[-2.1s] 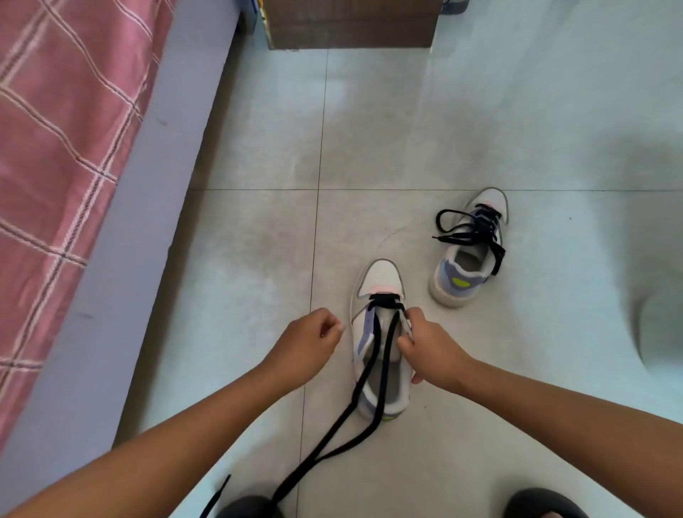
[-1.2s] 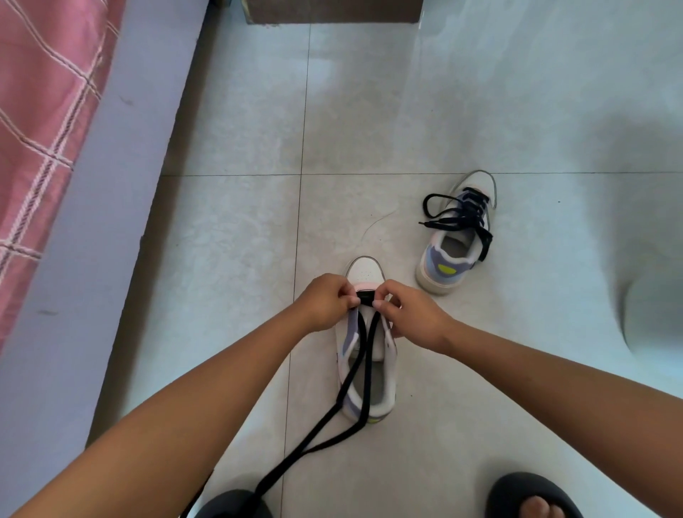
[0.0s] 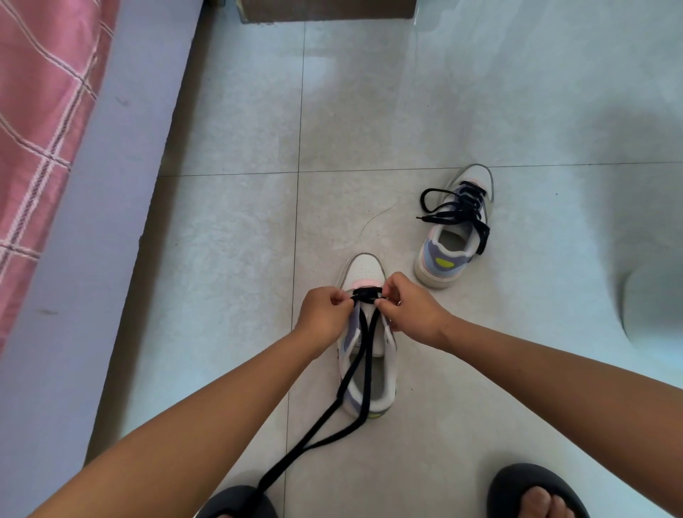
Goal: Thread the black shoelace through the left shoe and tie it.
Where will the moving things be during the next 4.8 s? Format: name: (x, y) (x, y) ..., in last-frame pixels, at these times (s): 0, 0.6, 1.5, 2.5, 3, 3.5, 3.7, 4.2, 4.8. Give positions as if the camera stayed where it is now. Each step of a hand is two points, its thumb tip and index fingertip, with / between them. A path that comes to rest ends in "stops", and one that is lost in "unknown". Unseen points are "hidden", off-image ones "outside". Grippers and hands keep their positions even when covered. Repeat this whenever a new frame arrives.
white and lavender sneaker: (367, 336) (362, 339) (361, 341) (369, 343) (362, 343) (362, 340) (364, 340) (358, 335) (349, 339)
black shoelace: (367, 329) (362, 339) (359, 340) (369, 335) (367, 338) (367, 338) (373, 341) (355, 357) (371, 336)
left hand: (348, 299)/(354, 304) (343, 304)/(352, 303) (346, 303)/(350, 309) (356, 315)/(354, 298) (353, 331)/(339, 317) (362, 355)/(335, 320) (357, 354)/(332, 312) (337, 345)/(321, 310) (335, 355)/(323, 380)
right hand: (376, 298)/(382, 297) (364, 300)/(353, 307) (356, 308)/(358, 311) (369, 297)/(374, 303) (373, 327)/(382, 339) (369, 349)/(376, 370) (380, 346)/(392, 361) (354, 367)/(376, 383) (367, 344)/(357, 361)

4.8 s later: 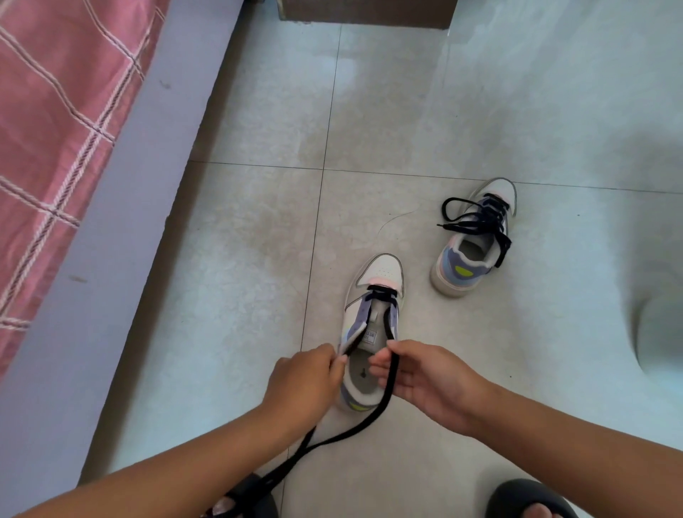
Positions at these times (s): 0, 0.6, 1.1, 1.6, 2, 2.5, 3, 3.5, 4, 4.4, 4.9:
black shoelace: (388, 335) (375, 326) (379, 310) (373, 309) (374, 307) (374, 310) (371, 303) (369, 291) (355, 286) (380, 286) (373, 296)
left hand: (350, 351)/(336, 374) (369, 305)/(378, 340) (328, 296)/(320, 320) (343, 302)/(332, 313) (367, 309)/(357, 307) (359, 295)/(345, 314) (327, 234)/(328, 260) (271, 236)/(269, 261) (297, 257)/(294, 281) (228, 264)/(244, 283) (333, 294)/(331, 300)
right hand: (383, 343)/(373, 358) (367, 338)/(369, 365) (468, 313)/(461, 313) (399, 311)/(405, 314) (371, 312)/(392, 316) (389, 307)/(402, 328) (423, 278)/(421, 273) (413, 241)/(415, 254) (341, 238)/(340, 238) (399, 171)/(383, 180) (381, 255)/(378, 262)

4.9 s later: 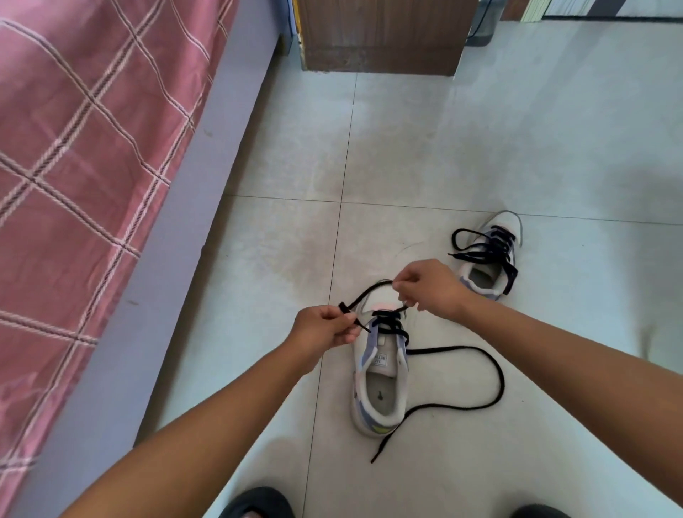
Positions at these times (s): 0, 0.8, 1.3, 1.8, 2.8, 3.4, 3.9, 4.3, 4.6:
white and lavender sneaker: (381, 361) (380, 358) (380, 359) (379, 359) (371, 361) (353, 285) (355, 282) (334, 267) (335, 259)
black shoelace: (390, 320) (383, 319) (384, 319) (383, 319) (371, 321) (357, 266) (368, 256) (336, 247) (340, 244)
left hand: (353, 318)/(351, 323) (359, 326)/(356, 323) (362, 326)/(360, 327) (360, 325)/(361, 325) (363, 378)/(347, 368) (337, 304)/(326, 310) (340, 306)/(328, 306) (313, 283)/(306, 294) (317, 284)/(308, 292)
right hand: (397, 283)/(394, 289) (381, 337)/(377, 332) (377, 338)/(374, 329) (375, 337)/(373, 328) (377, 347)/(372, 343) (379, 371)/(369, 365) (368, 285)/(365, 293) (387, 376)/(373, 380) (367, 303)/(368, 296)

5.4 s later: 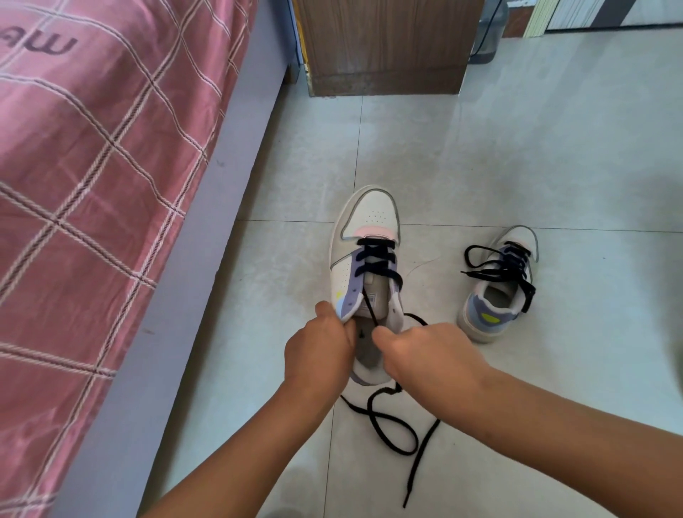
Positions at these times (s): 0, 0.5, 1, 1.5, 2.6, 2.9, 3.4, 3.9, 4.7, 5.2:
white and lavender sneaker: (367, 283) (382, 284) (378, 284) (362, 301) (308, 334) (308, 334) (308, 334) (308, 329) (321, 338) (320, 339)
black shoelace: (376, 269) (389, 266) (388, 268) (372, 279) (357, 244) (316, 224) (320, 286) (324, 310) (334, 315) (333, 315)
left hand: (343, 311)/(331, 318) (355, 314)/(341, 313) (349, 315)/(338, 316) (329, 322)/(324, 335) (353, 228)/(360, 250) (309, 212)/(318, 229) (347, 204)/(353, 210) (312, 322)/(318, 328) (331, 326)/(331, 315) (329, 329)/(331, 314)
right hand: (418, 390)/(399, 350) (404, 272)/(397, 264) (400, 269)/(400, 261) (414, 283)/(419, 299) (511, 284)/(501, 272) (537, 271)/(531, 268) (433, 310)/(433, 317) (334, 310)/(339, 307) (347, 309)/(348, 305) (344, 313)/(345, 308)

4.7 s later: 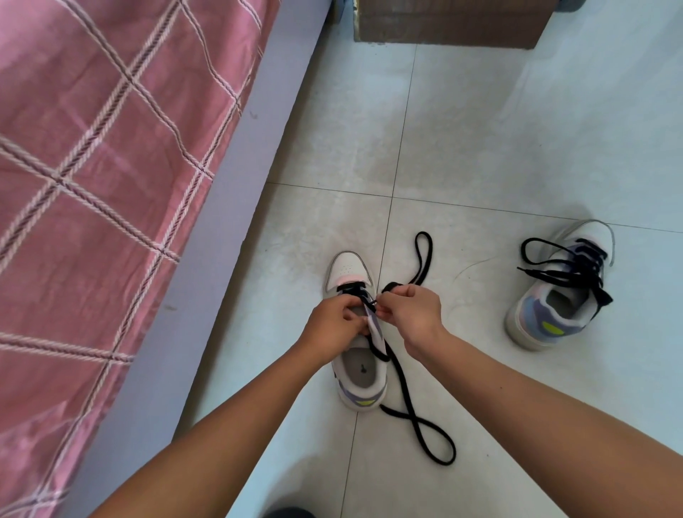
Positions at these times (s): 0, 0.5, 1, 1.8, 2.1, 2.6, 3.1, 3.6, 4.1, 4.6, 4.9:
white and lavender sneaker: (356, 331) (356, 332) (355, 331) (435, 299) (486, 267) (468, 280) (487, 279) (560, 225) (635, 212) (611, 231) (549, 253)
black shoelace: (370, 304) (369, 304) (366, 299) (438, 289) (479, 265) (480, 256) (485, 247) (572, 219) (624, 201) (588, 208) (568, 220)
left hand: (366, 316)/(366, 302) (364, 319)/(366, 302) (364, 317)/(368, 308) (419, 318)/(417, 331) (298, 515)/(318, 472) (481, 261)/(465, 247) (454, 299)/(463, 295) (493, 387)/(484, 406) (559, 374)/(506, 371) (550, 221)/(505, 195) (516, 240)/(478, 207)
right hand: (385, 299)/(387, 295) (381, 302)/(383, 298) (371, 303)/(376, 306) (452, 299)/(466, 307) (503, 276)/(517, 285) (478, 287)/(498, 299) (497, 288)/(519, 297) (583, 258)/(627, 280) (636, 257)/outside (599, 264)/(674, 277) (594, 228)/(605, 246)

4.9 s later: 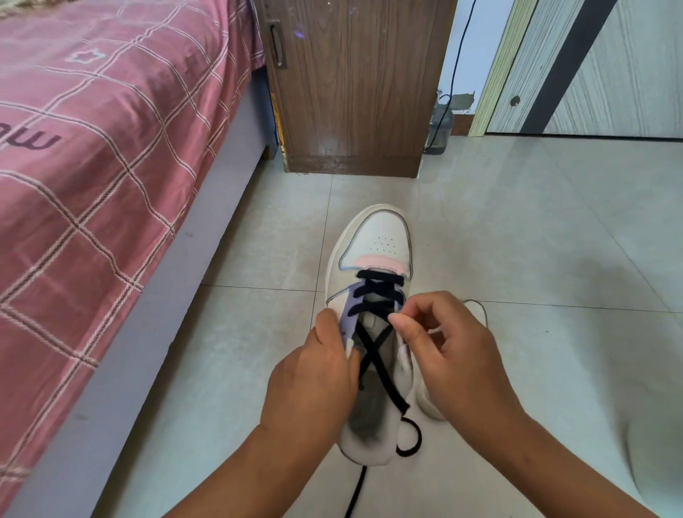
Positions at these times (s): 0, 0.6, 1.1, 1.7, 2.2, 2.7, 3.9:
white and lavender sneaker: (371, 331) (354, 329) (369, 327) (368, 324) (331, 456) (321, 456) (317, 415)
black shoelace: (377, 309) (358, 302) (372, 298) (380, 308) (333, 420) (317, 431) (314, 396)
left hand: (356, 324)/(336, 302) (336, 312)/(322, 299) (378, 327)/(360, 350) (389, 371)/(376, 404) (291, 425)/(298, 452) (289, 412)/(296, 438) (254, 319)/(257, 340)
right hand: (393, 312)/(399, 324) (364, 363)/(402, 364) (399, 351)/(416, 367) (420, 357)/(441, 367) (356, 440)/(366, 442) (335, 488)/(355, 501) (384, 349)/(384, 366)

